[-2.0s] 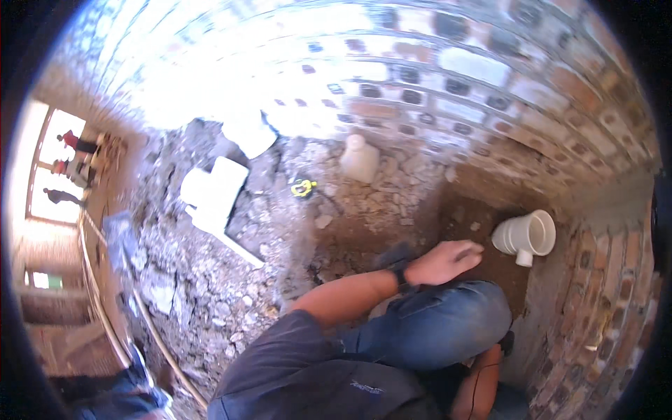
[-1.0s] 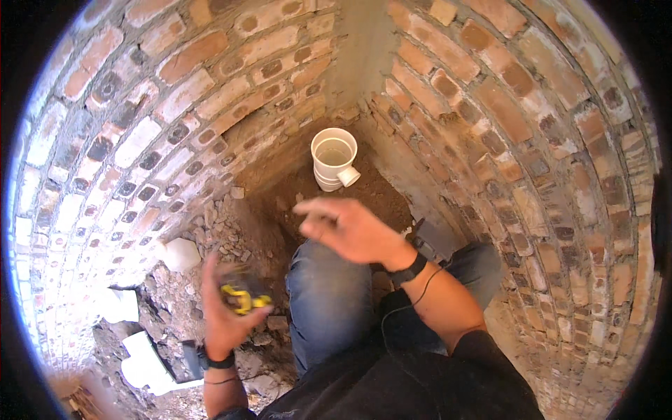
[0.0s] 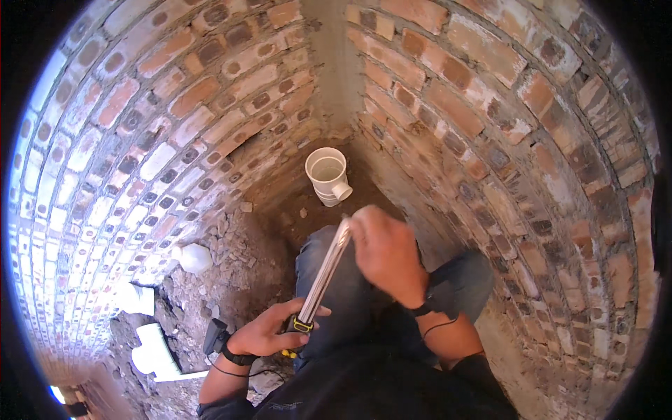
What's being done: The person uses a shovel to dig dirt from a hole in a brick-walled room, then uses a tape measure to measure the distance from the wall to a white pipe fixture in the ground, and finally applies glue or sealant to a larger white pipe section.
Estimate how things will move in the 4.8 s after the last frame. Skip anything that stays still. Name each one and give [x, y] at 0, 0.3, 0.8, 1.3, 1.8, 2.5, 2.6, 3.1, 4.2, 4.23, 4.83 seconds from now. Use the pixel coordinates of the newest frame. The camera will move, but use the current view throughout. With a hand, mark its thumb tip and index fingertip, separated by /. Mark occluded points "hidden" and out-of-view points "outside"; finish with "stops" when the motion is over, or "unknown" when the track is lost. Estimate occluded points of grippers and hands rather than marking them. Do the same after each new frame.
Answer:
yellow and black tape measure: [297, 330] [265, 334] [242, 265] [258, 225] stops
left hand: [310, 333]/[318, 315] [288, 344]/[293, 326] [252, 253]/[249, 258] [269, 201]/[263, 217] stops
right hand: [348, 229]/[356, 227] [368, 180]/[376, 182] [372, 153]/[381, 156] [334, 217]/[342, 211] [336, 221]/[344, 216] stops

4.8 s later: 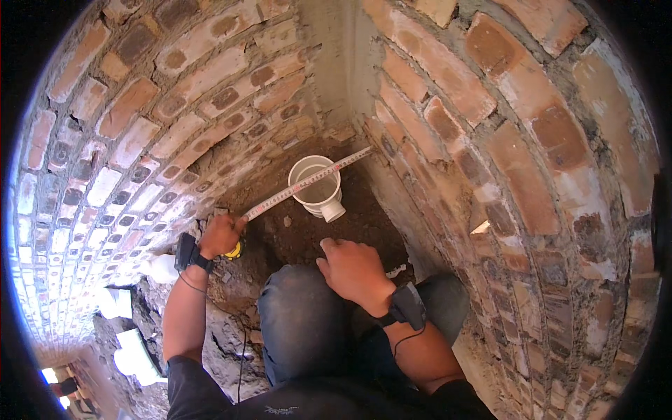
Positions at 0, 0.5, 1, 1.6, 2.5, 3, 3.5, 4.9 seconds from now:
yellow and black tape measure: [234, 250] [235, 249] [234, 249] [229, 251] [223, 251] [229, 253] [211, 254] [224, 248]
left hand: [245, 216]/[237, 229] [246, 216]/[237, 229] [246, 215]/[239, 227] [240, 217]/[233, 229] [237, 216]/[228, 226] [239, 221]/[233, 233] [219, 220]/[212, 230] [234, 214]/[229, 221]
right hand: [323, 259]/[332, 250] [323, 259]/[332, 249] [322, 259]/[331, 249] [322, 260]/[330, 249] [319, 254]/[328, 246] [316, 258]/[324, 248] [315, 254]/[315, 250] [322, 260]/[332, 249]

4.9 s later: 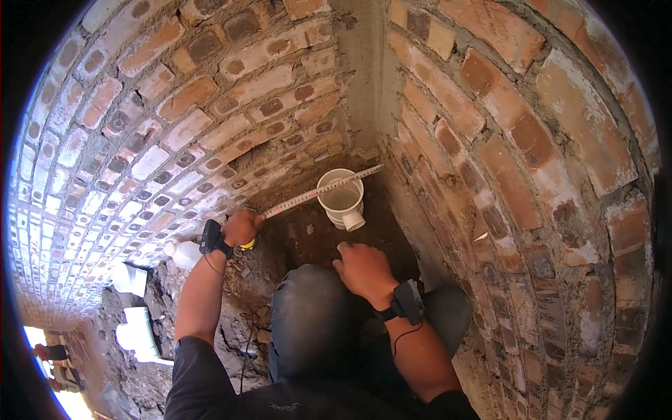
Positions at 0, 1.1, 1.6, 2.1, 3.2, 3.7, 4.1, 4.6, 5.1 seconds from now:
yellow and black tape measure: [248, 244] [244, 243] [245, 244] [244, 244] [245, 243] [246, 243] [248, 244] [268, 285] [329, 270]
left hand: [262, 213]/[256, 220] [260, 215]/[250, 223] [261, 216]/[253, 226] [258, 216]/[248, 224] [262, 216]/[252, 224] [262, 216]/[252, 224] [263, 217]/[253, 224] [275, 249]/[280, 266] [331, 239]/[338, 255]
right hand: [338, 261]/[348, 254] [334, 259]/[340, 255] [335, 258]/[339, 254] [337, 259]/[339, 253] [339, 257]/[341, 254] [335, 258]/[341, 253] [337, 258]/[342, 253] [333, 239]/[342, 227] [350, 230]/[351, 224]

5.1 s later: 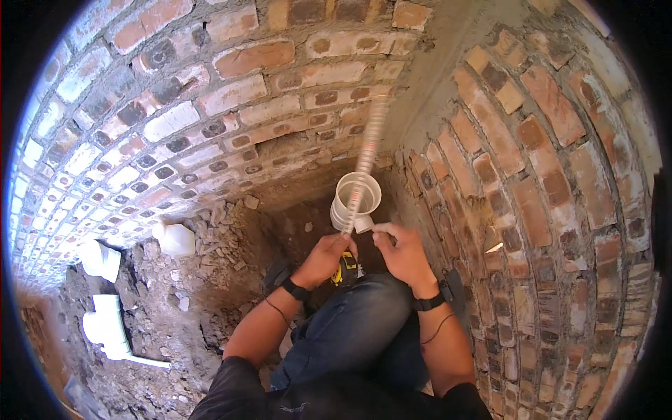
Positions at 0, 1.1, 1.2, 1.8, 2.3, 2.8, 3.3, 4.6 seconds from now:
yellow and black tape measure: [346, 270] [391, 266] [392, 266] [387, 265] [368, 334] [328, 312] [374, 289] outside
left hand: [353, 240]/[356, 256] [378, 239]/[388, 243] [377, 238]/[387, 243] [377, 238]/[385, 242] [396, 301]/[395, 309] [352, 276]/[355, 296] [382, 246]/[381, 245] outside
right hand: [378, 234]/[377, 228] [408, 257]/[411, 249] [407, 257]/[411, 249] [404, 254]/[407, 247] [424, 267]/[415, 268] [366, 241]/[365, 245] [389, 272]/[376, 261] outside/[346, 390]

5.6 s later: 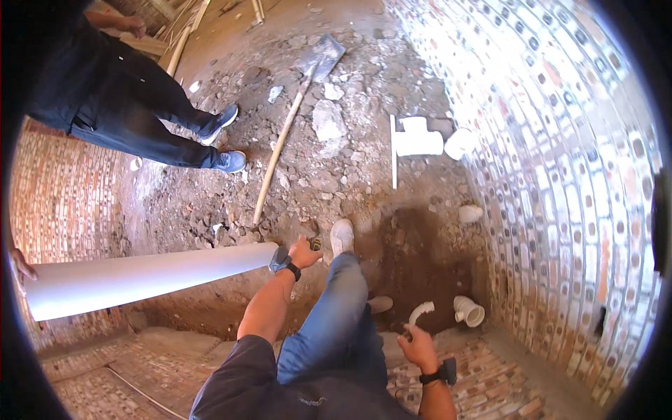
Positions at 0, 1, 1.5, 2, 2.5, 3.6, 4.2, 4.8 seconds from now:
yellow and black tape measure: [314, 245] [294, 139] stops
long white PVC pipe: [158, 277] [131, 245] [150, 227] [183, 190] [392, 242] [573, 377] [515, 346] [513, 300]
left hand: [322, 251]/[303, 235] [113, 276]/[85, 277] [128, 232]/[113, 225] [187, 243]/[172, 225] [403, 397]/[408, 320] [553, 381]/[589, 352] [494, 335]/[524, 331] [494, 303]/[530, 281]
right hand: [400, 335]/[406, 323] [390, 300]/[394, 284] [398, 329]/[404, 313] [399, 320]/[424, 278] [429, 386]/[557, 347] [527, 354]/[545, 353] [502, 360]/[518, 363] [466, 301]/[484, 303]

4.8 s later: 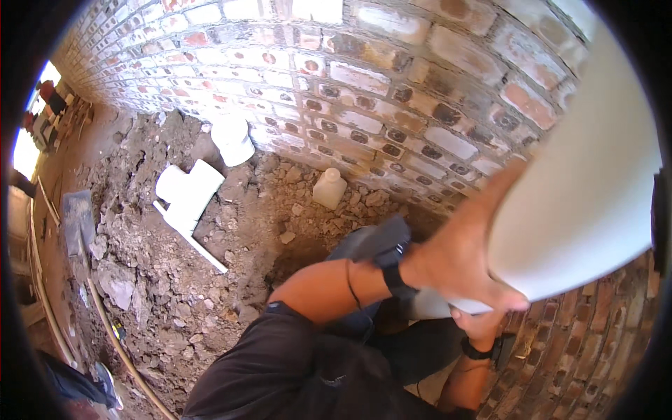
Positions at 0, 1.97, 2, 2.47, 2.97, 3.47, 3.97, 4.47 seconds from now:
long white PVC pipe: [536, 236] [287, 313] [286, 316] [304, 307] [291, 317] [204, 281] [305, 305] [305, 305]
translucent plastic glue bottle: [330, 189] [330, 189] [330, 189] [325, 188] [319, 182] [423, 208] [435, 235] [445, 252]
left hand: [511, 295]/[532, 166] [253, 277]/[249, 263] [260, 258]/[257, 239] [315, 200]/[322, 171] [321, 203]/[321, 172] [415, 227]/[418, 190] [416, 240]/[439, 218] [423, 252]/[448, 237]
right hand: [449, 303]/[476, 267] [439, 285]/[436, 301] [439, 293]/[437, 309] [445, 276]/[439, 288] [447, 324]/[451, 317] [463, 306]/[462, 304] [453, 255]/[475, 230] [447, 265]/[463, 257]

